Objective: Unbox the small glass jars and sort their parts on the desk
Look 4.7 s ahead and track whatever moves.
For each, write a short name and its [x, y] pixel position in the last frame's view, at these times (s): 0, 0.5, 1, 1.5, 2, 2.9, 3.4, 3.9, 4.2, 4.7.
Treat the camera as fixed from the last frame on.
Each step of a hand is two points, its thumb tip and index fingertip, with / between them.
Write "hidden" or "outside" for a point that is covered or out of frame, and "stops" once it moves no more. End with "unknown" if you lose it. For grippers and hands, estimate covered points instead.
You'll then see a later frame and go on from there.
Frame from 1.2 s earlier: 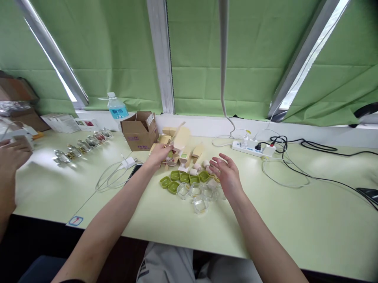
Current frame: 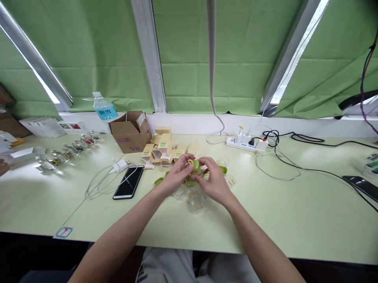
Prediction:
green square lid: [194, 165] [192, 168] [177, 159] [173, 158] [177, 159] [192, 170] hidden hidden hidden [195, 166]
small clear glass jar: [198, 171] [200, 172] [210, 165] [232, 162] [233, 169] stops
pale pink sponge insert: hidden hidden [183, 160] [178, 158] [183, 159] [196, 170] [196, 169] [196, 168] [196, 169] [201, 165]
left hand: [196, 163]/[197, 159] [188, 159]/[193, 159] [175, 154]/[179, 152] [171, 155]/[176, 152] [175, 156]/[179, 154] [195, 163]/[199, 162] [194, 168]/[200, 160] [194, 167]/[201, 159] [195, 169]/[200, 161] [201, 174]/[201, 160]
right hand: [193, 174]/[195, 163] [192, 178]/[195, 169] [204, 170]/[205, 157] [231, 168]/[225, 156] [237, 176]/[232, 163] [200, 173]/[194, 166] [198, 172]/[194, 163] [198, 172]/[195, 164] [196, 172]/[194, 163] [201, 168]/[199, 161]

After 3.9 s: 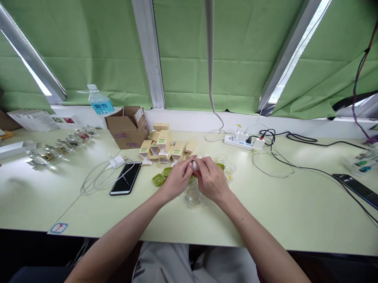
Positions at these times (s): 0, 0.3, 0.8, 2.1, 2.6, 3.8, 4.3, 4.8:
green square lid: hidden hidden [193, 163] [179, 153] [176, 153] [190, 165] [187, 160] [181, 162]
pale pink sponge insert: [195, 165] [194, 166] [200, 161] [211, 153] stops
left hand: [193, 164]/[199, 156] [193, 166]/[199, 158] [200, 170]/[200, 156] [180, 158]/[181, 146] [180, 159]/[177, 147] [190, 171]/[195, 159] [184, 166]/[189, 155] [181, 168]/[184, 158]
right hand: [197, 168]/[194, 160] [195, 169]/[192, 160] [200, 165]/[198, 158] [211, 149]/[213, 152] [226, 155]/[223, 155] [196, 162]/[193, 165] [212, 159]/[209, 161] [215, 167]/[212, 170]

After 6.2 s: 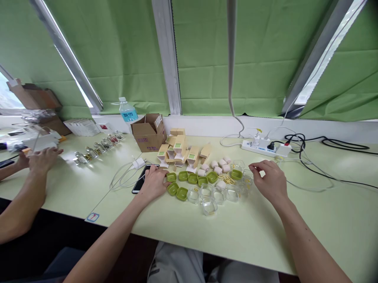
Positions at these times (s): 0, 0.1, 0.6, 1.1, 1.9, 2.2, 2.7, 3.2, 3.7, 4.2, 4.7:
tan paper carton with green label: [181, 132] [181, 132] [181, 132] [181, 132] [181, 132] [181, 132] [184, 134] [188, 136] [194, 138] [208, 171] [213, 172]
left hand: [170, 182]/[170, 178] [171, 183]/[170, 179] [164, 187]/[164, 182] [167, 186]/[167, 186] [181, 134]/[180, 129] unknown
right hand: [253, 167]/[250, 168] [252, 167]/[250, 169] [261, 167]/[257, 168] [255, 169]/[252, 170] [256, 165]/[254, 167] [255, 164]/[253, 164] [252, 165]/[251, 163] [251, 165]/[250, 163] [227, 170]/[230, 155] [207, 180]/[209, 163] [212, 179]/[210, 162]

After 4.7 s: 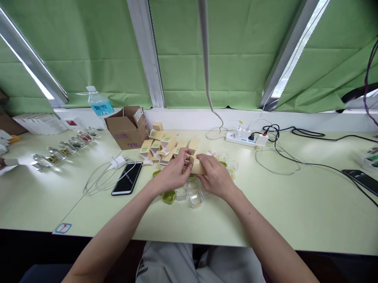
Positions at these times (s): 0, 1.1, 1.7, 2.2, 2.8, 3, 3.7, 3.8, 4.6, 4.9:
tan paper carton with green label: [198, 165] [202, 163] [199, 166] [201, 162] [214, 151] [209, 152] [206, 153] [204, 153] [202, 155] [201, 155]
green square lid: hidden hidden hidden [185, 158] [168, 157] [170, 163] [184, 180] stops
small clear glass jar: hidden hidden hidden [190, 160] [175, 158] [173, 166] hidden hidden hidden hidden
left hand: [193, 166]/[193, 155] [186, 162]/[189, 162] [190, 165]/[191, 163] [182, 155]/[180, 159] [169, 153]/[167, 151] [169, 152]/[170, 152] [197, 164]/[201, 170] [197, 163]/[202, 170] [201, 165]/[203, 163] [200, 165]/[202, 163]
right hand: [197, 173]/[195, 156] [200, 169]/[201, 153] [197, 172]/[196, 156] [199, 169]/[200, 152] [211, 158]/[221, 148] [210, 155]/[211, 148] [211, 158]/[206, 151] [210, 159]/[206, 149] [206, 158]/[201, 148] [204, 159]/[200, 152]

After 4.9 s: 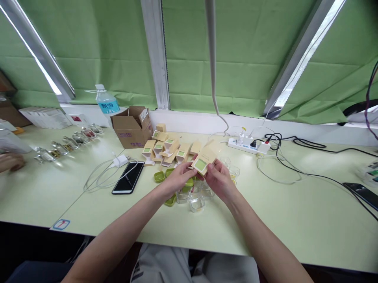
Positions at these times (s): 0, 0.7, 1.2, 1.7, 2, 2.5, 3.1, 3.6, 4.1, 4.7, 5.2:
tan paper carton with green label: [205, 160] [209, 155] [208, 155] [205, 158] [205, 159] [205, 158] [206, 161] [206, 164] [209, 169] [205, 168] [187, 136]
green square lid: [189, 182] [190, 184] [190, 182] [190, 182] [190, 183] [191, 182] hidden hidden [188, 173] hidden hidden
left hand: [204, 169]/[205, 167] [204, 167]/[205, 168] [203, 172]/[206, 166] [203, 168]/[206, 166] [201, 176]/[206, 166] [204, 170]/[205, 168] [206, 180]/[204, 168] [194, 173]/[202, 168] [200, 171]/[194, 172] [195, 163]/[193, 170] [185, 134]/[183, 140]
right hand: [209, 164]/[204, 156] [213, 159]/[210, 155] [213, 158]/[207, 158] [210, 162]/[208, 155] [211, 160]/[207, 157] [210, 161]/[207, 156] [215, 156]/[205, 155] [213, 156]/[207, 156] [206, 161]/[211, 157] [207, 159]/[208, 158] [211, 159]/[215, 154]

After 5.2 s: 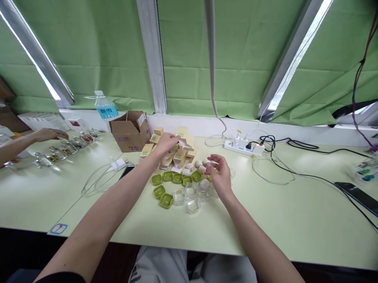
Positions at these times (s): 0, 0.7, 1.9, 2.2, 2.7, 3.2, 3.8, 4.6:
green square lid: hidden hidden [194, 172] [180, 160] [182, 162] [187, 168] [192, 167] hidden
small clear glass jar: hidden hidden [198, 177] [199, 172] [233, 164] [232, 164] stops
pale pink sponge insert: hidden hidden hidden [184, 162] [186, 164] [190, 169] [195, 170] [195, 170]
left hand: [182, 137]/[180, 143] [181, 126]/[176, 130] [194, 165]/[197, 166] [177, 153]/[178, 155] [180, 158]/[183, 155] [188, 160]/[191, 160] [196, 168]/[196, 157] [192, 169]/[199, 162]
right hand: [206, 162]/[211, 157] [210, 163]/[210, 161] [190, 181]/[191, 168] [193, 179]/[195, 167] [235, 166]/[234, 159] [208, 168]/[202, 160] [199, 174]/[192, 165] [195, 174]/[191, 165]

